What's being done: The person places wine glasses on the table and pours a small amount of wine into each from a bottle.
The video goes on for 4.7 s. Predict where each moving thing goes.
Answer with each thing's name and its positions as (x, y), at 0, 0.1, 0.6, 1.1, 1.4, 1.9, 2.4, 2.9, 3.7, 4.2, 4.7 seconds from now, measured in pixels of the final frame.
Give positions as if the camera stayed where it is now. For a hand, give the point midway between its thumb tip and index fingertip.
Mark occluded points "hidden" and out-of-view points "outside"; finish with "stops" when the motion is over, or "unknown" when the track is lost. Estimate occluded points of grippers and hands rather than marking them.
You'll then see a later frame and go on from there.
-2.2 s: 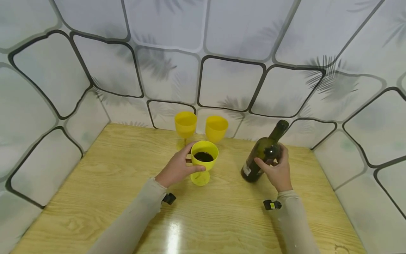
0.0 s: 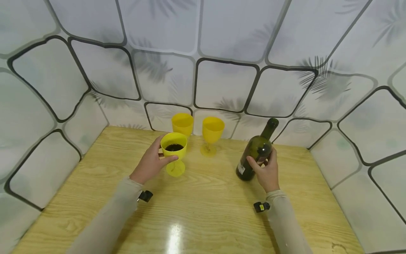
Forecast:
lime-yellow plastic goblet: (174, 152) (171, 151) (158, 143) (154, 135) (154, 131) (154, 128) stops
left hand: (176, 145) (172, 143) (158, 136) (153, 127) (152, 123) (153, 120) (152, 121) (161, 133) (178, 130) (180, 129) (182, 126)

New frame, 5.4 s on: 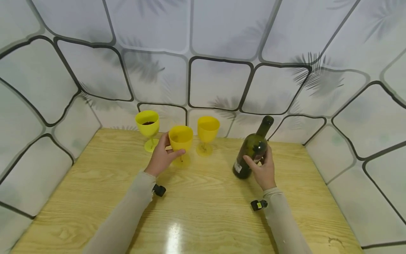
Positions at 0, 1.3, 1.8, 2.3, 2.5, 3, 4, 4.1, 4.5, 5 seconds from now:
golden-yellow plastic goblet: (181, 143) (197, 159) (203, 164) stops
dark green wine bottle: (252, 149) (253, 149) (253, 149) (252, 149) (252, 149) (252, 151) (254, 158) stops
left hand: (180, 140) (196, 157) (202, 161) (204, 158) stops
right hand: (253, 148) (252, 148) (253, 148) (252, 148) (252, 148) (252, 150) (253, 157) (253, 157) (251, 157) (249, 160)

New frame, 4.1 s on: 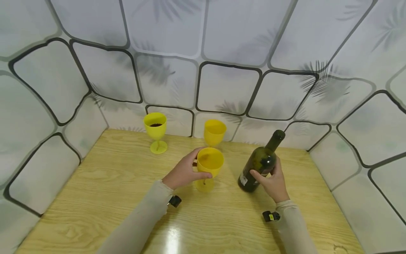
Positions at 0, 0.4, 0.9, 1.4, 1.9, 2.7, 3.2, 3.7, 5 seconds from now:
dark green wine bottle: (260, 162) (260, 163) (260, 165) (260, 164) (259, 165) (251, 163) (252, 162) (254, 160) (262, 160)
right hand: (259, 161) (257, 161) (254, 164) (254, 164) (253, 164) (247, 162) (248, 161) (249, 161) (252, 159)

